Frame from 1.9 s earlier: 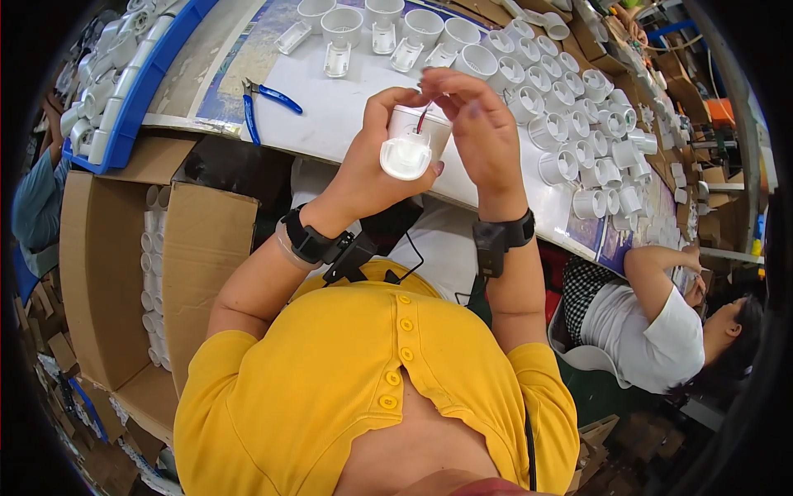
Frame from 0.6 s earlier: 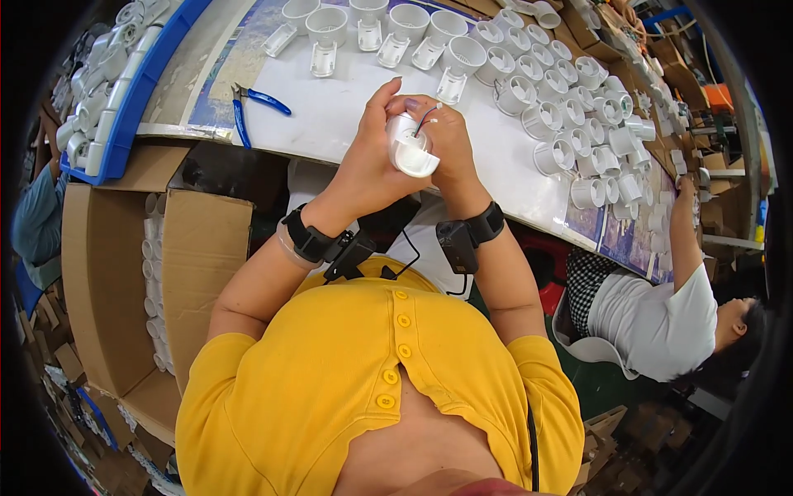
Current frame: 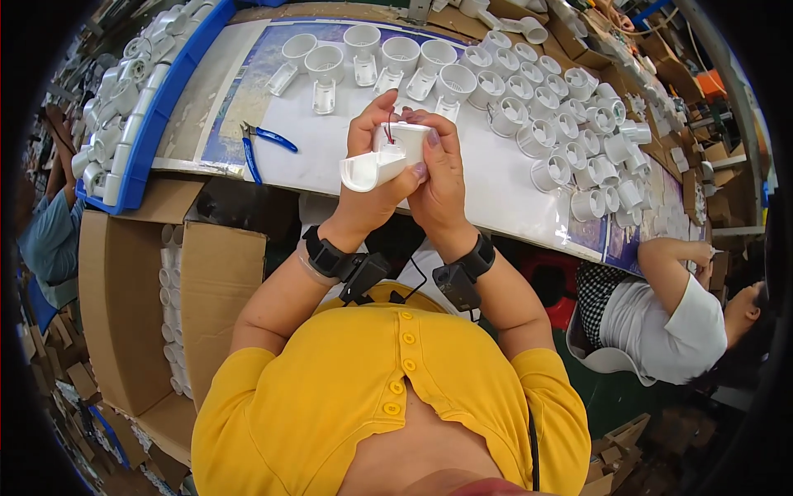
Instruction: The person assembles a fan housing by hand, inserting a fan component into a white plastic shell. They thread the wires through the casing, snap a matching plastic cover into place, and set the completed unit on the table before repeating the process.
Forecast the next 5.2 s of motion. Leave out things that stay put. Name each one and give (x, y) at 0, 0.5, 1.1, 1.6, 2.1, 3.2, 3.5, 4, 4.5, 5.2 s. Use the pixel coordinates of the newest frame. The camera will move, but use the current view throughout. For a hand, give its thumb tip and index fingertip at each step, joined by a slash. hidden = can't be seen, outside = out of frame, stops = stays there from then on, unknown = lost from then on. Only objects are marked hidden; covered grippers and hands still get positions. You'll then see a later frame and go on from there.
white fan housing with wired fan inside: (392, 151) (391, 151) (418, 149) (419, 124) (388, 131) (389, 141) (388, 140) (392, 127) (384, 151) (416, 135)
left hand: (422, 166)/(391, 111) (422, 159)/(396, 110) (405, 138)/(407, 103) (392, 117)/(393, 88) (414, 158)/(376, 93) (355, 119)/(375, 106) (353, 120)/(371, 111) (377, 121)/(389, 83) (409, 147)/(395, 100) (397, 175)/(391, 131)
right hand: (432, 135)/(419, 119) (433, 131)/(419, 116) (457, 116)/(433, 107) (409, 153)/(423, 95) (410, 171)/(444, 85) (381, 170)/(399, 102) (382, 149)/(397, 103) (440, 113)/(426, 79) (418, 125)/(408, 97) (430, 134)/(429, 96)

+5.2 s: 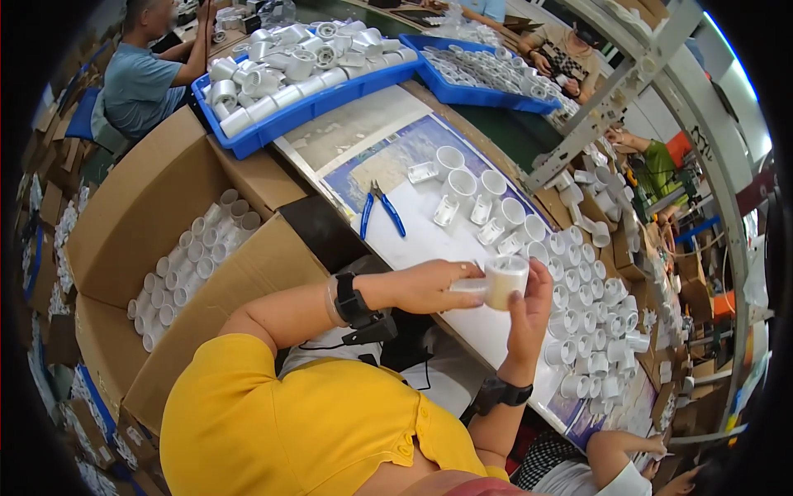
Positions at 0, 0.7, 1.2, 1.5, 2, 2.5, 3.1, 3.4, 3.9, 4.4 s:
white fan housing with wired fan inside: (502, 283) (315, 25) hidden hidden hidden hidden hidden hidden hidden hidden
white plastic fan shell with handle: (444, 162) (444, 162) (444, 162) (444, 162) (444, 162) (444, 162) (452, 149) (489, 232) (466, 248) (454, 269)
left hand: (475, 302)/(484, 268) (313, 36)/(306, 34) (307, 47)/(300, 42) (304, 40)/(297, 27) (222, 226)/(223, 228) (266, 182)/(265, 177) (382, 128)/(397, 123) (462, 229)/(473, 237) (448, 274)/(475, 238) (445, 276)/(457, 268)
right hand: (513, 288)/(526, 262) (528, 322)/(522, 317) unknown

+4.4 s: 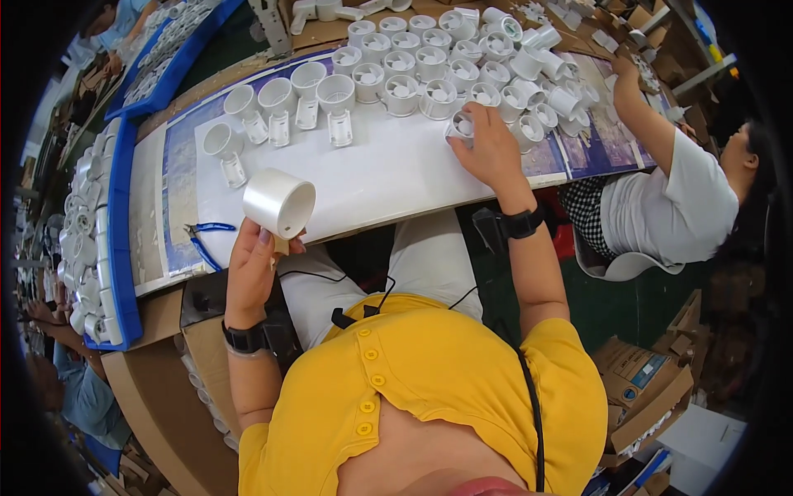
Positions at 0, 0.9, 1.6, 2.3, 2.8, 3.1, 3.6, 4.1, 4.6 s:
white plastic fan shell with handle: (278, 206) (274, 155) (301, 144) (272, 155) (294, 171) stops
white cylindrical fan insert with wires: (463, 129) (367, 119) (334, 189) (331, 192) (331, 199) (331, 199) (327, 197) (321, 202) (330, 204)
left hand: (268, 231)/(279, 203) (289, 188)/(279, 150) (316, 182)/(300, 147) (295, 181)/(277, 161) (308, 194)/(295, 178) (310, 192)/(296, 177) (306, 190)/(293, 172) (293, 196)/(292, 170) (289, 192)/(291, 169)
right hand: (453, 136)/(465, 105) (372, 143)/(357, 103) (334, 186)/(329, 130) (325, 180)/(322, 174) (330, 180)/(329, 173) (321, 183)/(319, 175) (315, 182)/(311, 176) (307, 189)/(306, 182) (314, 186)/(305, 185)

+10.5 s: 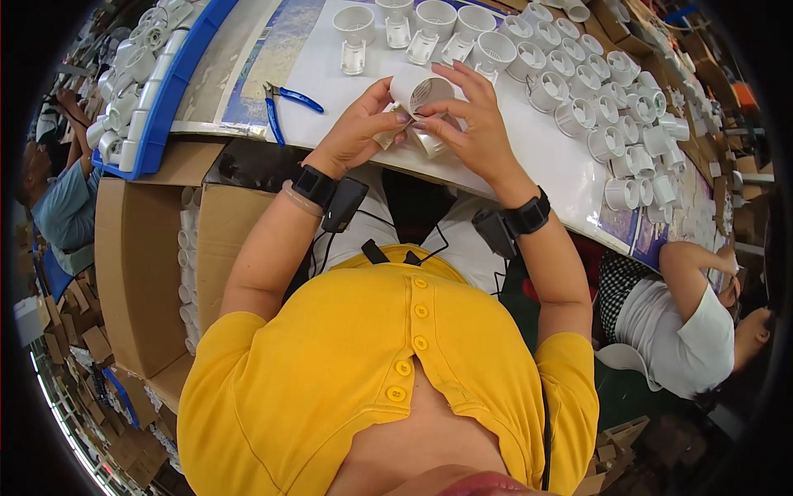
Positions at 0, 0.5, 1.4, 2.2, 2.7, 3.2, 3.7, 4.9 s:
white plastic fan shell with handle: (419, 95) (417, 81) (450, 114) (459, 94) (453, 93) (450, 94) (460, 88) (430, 113)
white cylindrical fan insert with wires: (432, 138) (438, 123) (480, 96) (486, 85) (477, 85) (478, 82) (480, 79) (446, 81)
left hand: (404, 113)/(408, 80) (399, 104)/(406, 68) (436, 113)/(456, 109) (447, 120)/(437, 94) (438, 113)/(428, 93) (427, 110)/(423, 91) (427, 112)/(412, 101) (413, 58)/(442, 59)
right hand: (424, 122)/(420, 111) (458, 119)/(462, 86) (482, 112)/(454, 60) (478, 124)/(460, 53) (465, 125)/(452, 54) (474, 100)/(449, 50) (472, 109)/(447, 58) (461, 97)/(421, 55)

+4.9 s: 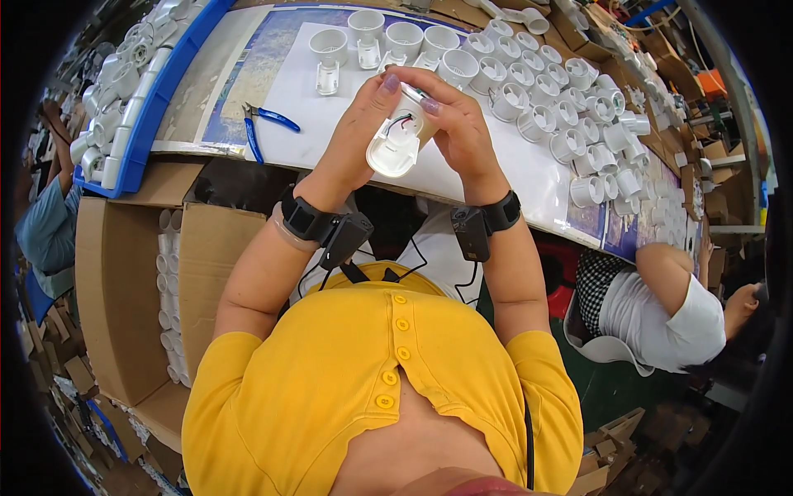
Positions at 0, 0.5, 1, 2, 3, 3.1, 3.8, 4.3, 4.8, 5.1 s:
white plastic fan shell with handle: (401, 126) (401, 130) (392, 129) (382, 128) (393, 149) (394, 149) (395, 143) (398, 149) (393, 129) (401, 143)
left hand: (386, 76)/(411, 77) (386, 77)/(412, 79) (384, 78)/(395, 65) (391, 90)/(380, 88) (397, 167)/(402, 108) (400, 171)/(405, 115) (410, 169)/(416, 109) (411, 181)/(404, 106) (414, 163)/(397, 93) (411, 169)/(405, 101)
right hand: (429, 110)/(392, 74) (430, 115)/(390, 80) (426, 126)/(403, 89) (403, 112)/(415, 97) (421, 102)/(415, 86) (418, 99)/(413, 85) (416, 130)/(414, 123) (409, 113)/(416, 109) (438, 94)/(431, 82) (418, 114)/(413, 103)

